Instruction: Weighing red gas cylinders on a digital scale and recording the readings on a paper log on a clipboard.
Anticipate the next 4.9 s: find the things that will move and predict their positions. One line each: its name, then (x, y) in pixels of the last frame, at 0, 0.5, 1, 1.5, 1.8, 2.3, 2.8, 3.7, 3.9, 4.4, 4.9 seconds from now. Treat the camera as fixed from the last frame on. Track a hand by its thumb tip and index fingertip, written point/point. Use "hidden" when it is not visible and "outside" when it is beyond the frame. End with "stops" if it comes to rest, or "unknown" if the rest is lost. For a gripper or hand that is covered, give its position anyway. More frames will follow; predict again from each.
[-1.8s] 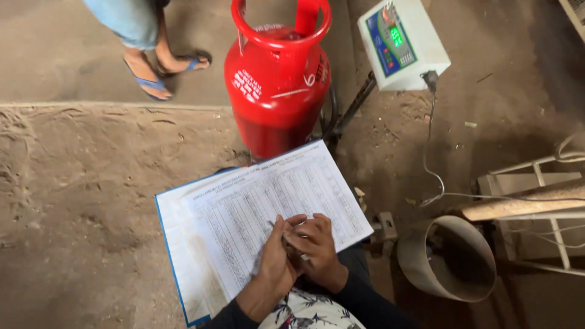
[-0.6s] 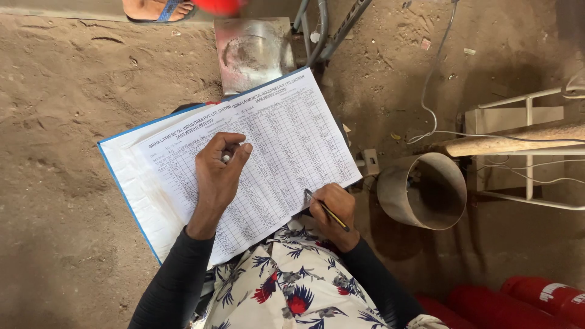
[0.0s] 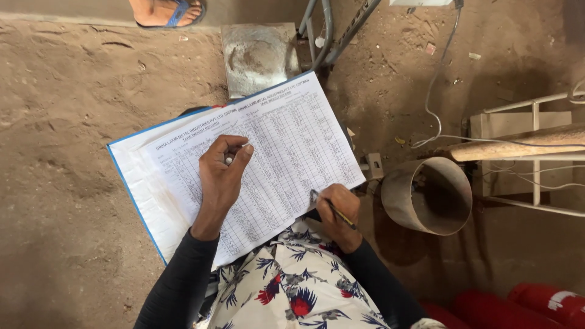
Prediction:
black ballpoint pen: (335, 211) (342, 208) (351, 208) (355, 215) (333, 204) (336, 242) (339, 224) (340, 221) (340, 221) (338, 219) (268, 189)
small white chalk piece: (229, 161) (227, 161) (207, 164) (189, 171) (201, 181) (179, 188) (158, 195) (158, 194) (157, 193) (223, 179) (290, 177)
left hand: (249, 147)/(247, 143) (249, 148)/(247, 144) (227, 149)/(225, 146) (207, 155)/(207, 152) (225, 165)/(225, 159) (214, 173)/(203, 153) (180, 185)/(153, 161) (181, 184)/(154, 159) (179, 183)/(152, 157) (236, 186)/(219, 170) (277, 172)/(291, 168)
right hand: (322, 198)/(324, 199) (330, 197)/(331, 201) (334, 196)/(333, 198) (339, 192)/(337, 183) (318, 196)/(347, 168) (307, 246)/(289, 232) (322, 209)/(325, 211) (322, 206)/(327, 208) (319, 207)/(328, 211) (321, 202)/(323, 199) (291, 187)/(289, 178)

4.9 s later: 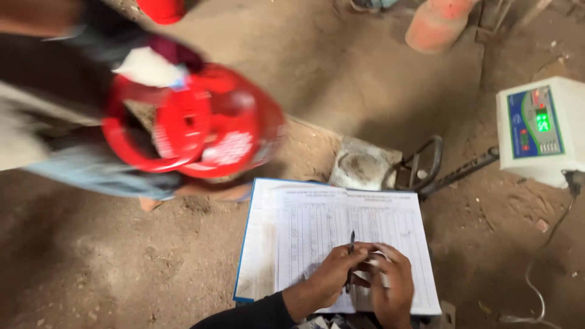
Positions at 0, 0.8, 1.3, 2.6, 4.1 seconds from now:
black ballpoint pen: (350, 259) (398, 116) (443, 100) (309, 213) (346, 237)
small white chalk piece: (377, 257) (382, 253) (378, 254) (413, 219) hidden
left hand: (364, 248)/(377, 251) (406, 116)/(403, 102) (448, 101)/(438, 92) (324, 211)/(325, 213) (344, 215)/(366, 224)
right hand: (373, 266)/(375, 257) (381, 252)/(376, 254) (378, 255)/(372, 256) (416, 222)/(415, 214) (349, 251)/(355, 239)

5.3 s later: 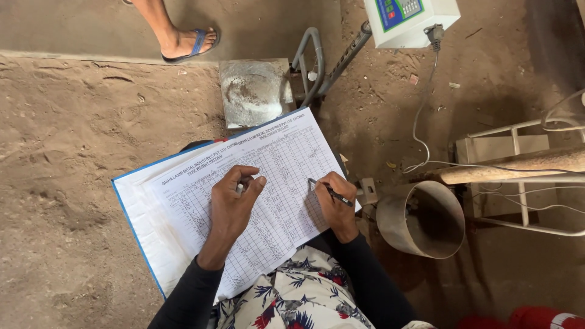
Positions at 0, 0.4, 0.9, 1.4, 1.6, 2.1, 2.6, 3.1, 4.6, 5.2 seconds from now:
black ballpoint pen: (332, 193) (331, 192) (345, 193) (261, 201) (255, 189) (249, 181) (250, 183) (252, 182) (241, 178) hidden
small white chalk piece: (239, 189) (239, 189) (245, 188) (264, 176) (272, 171) (279, 158) stops
paper weight log on blue clipboard: (249, 210) (248, 210) (248, 209) (241, 193) stops
left hand: (263, 180)/(259, 173) (262, 181)/(257, 175) (265, 180)/(261, 175) (267, 176)/(273, 174) (262, 173)/(274, 168) (261, 177)/(259, 176) (265, 180)/(260, 181) (267, 182)/(262, 180) (257, 171)/(258, 179) (212, 12)/outside
right hand: (320, 183)/(321, 186) (320, 182)/(321, 186) (331, 183)/(329, 187) (270, 200)/(271, 179) (274, 191)/(272, 180) (280, 161)/(280, 161) (278, 164)/(277, 163) (278, 163)/(277, 164) (280, 159)/(279, 158) (277, 160)/(276, 163)

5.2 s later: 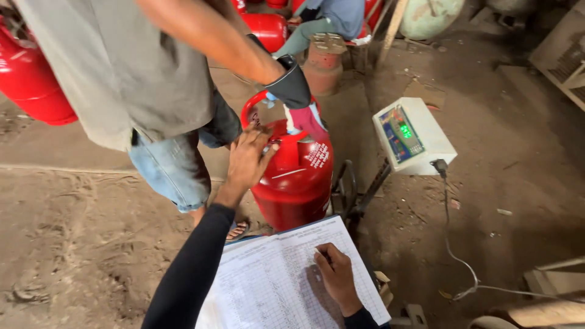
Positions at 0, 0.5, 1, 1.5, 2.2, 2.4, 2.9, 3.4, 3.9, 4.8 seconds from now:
black ballpoint pen: hidden hidden hidden (269, 267) (276, 272) (279, 273) (280, 264) (283, 308) outside (351, 300)
small white chalk piece: (317, 250) (318, 253) (317, 252) (321, 245) (320, 151) (320, 154) (307, 188) hidden hidden hidden
paper weight log on blue clipboard: (283, 281) (283, 281) (283, 281) (283, 281) (283, 281) (283, 281) (283, 281) (283, 281) (296, 290) (281, 291)
left hand: (276, 147)/(269, 135) (307, 134)/(303, 128) (277, 141)/(276, 134) (282, 258)/(289, 262) (287, 262)/(291, 266) (292, 266)/(295, 269) (291, 257)/(293, 262) (269, 283)/(295, 286) (225, 305)/(215, 289) (290, 267)/(282, 237)
right hand: (316, 253)/(315, 256) (316, 257)/(315, 257) (316, 256)/(313, 250) (322, 253)/(319, 243) (324, 153)/(324, 152) (322, 157)/(322, 154) (309, 189)/(310, 187) (288, 321)/(280, 307) outside/(292, 307) (364, 315)/(342, 289)

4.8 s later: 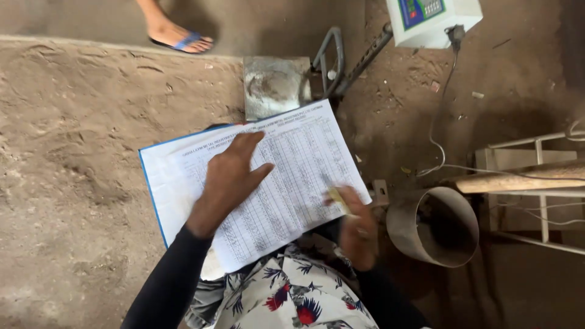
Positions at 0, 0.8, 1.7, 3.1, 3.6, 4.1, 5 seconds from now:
black ballpoint pen: (339, 201) (318, 215) (318, 214) hidden hidden hidden hidden
paper weight log on blue clipboard: (261, 190) (258, 185) (258, 184) (252, 170) stops
left hand: (271, 166)/(261, 133) (274, 171)/(260, 134) (274, 171)/(258, 137) (295, 144)/(296, 138) (294, 152)/(297, 143) (262, 145)/(266, 136) outside
right hand: (354, 216)/(329, 190) (307, 207)/(308, 208) (308, 205)/(311, 206) unknown

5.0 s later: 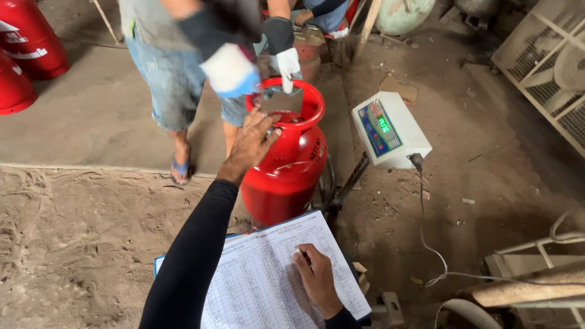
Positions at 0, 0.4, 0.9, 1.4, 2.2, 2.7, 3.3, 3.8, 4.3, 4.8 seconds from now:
black ballpoint pen: hidden hidden (248, 255) (262, 254) (265, 265) (254, 262) (343, 298) outside stops
small white chalk piece: hidden (296, 251) (303, 206) (311, 160) (308, 167) (303, 211) hidden hidden hidden hidden
paper weight log on blue clipboard: (265, 279) (265, 279) (265, 279) (265, 279) (265, 279) (265, 279) (265, 279) (261, 290) stops
left hand: (280, 134)/(278, 119) (269, 132)/(266, 115) (260, 249)/(269, 251) (273, 250)/(275, 248) (275, 259)/(275, 257) (268, 256)/(274, 253) (288, 264)/(285, 256) (280, 275)/(271, 241) stops
right hand: (295, 254)/(295, 254) (293, 253)/(292, 246) (299, 253)/(296, 242) (311, 162)/(311, 159) (310, 172)/(310, 171) (306, 205)/(307, 202) (330, 300)/(333, 292) (308, 328)/outside stops

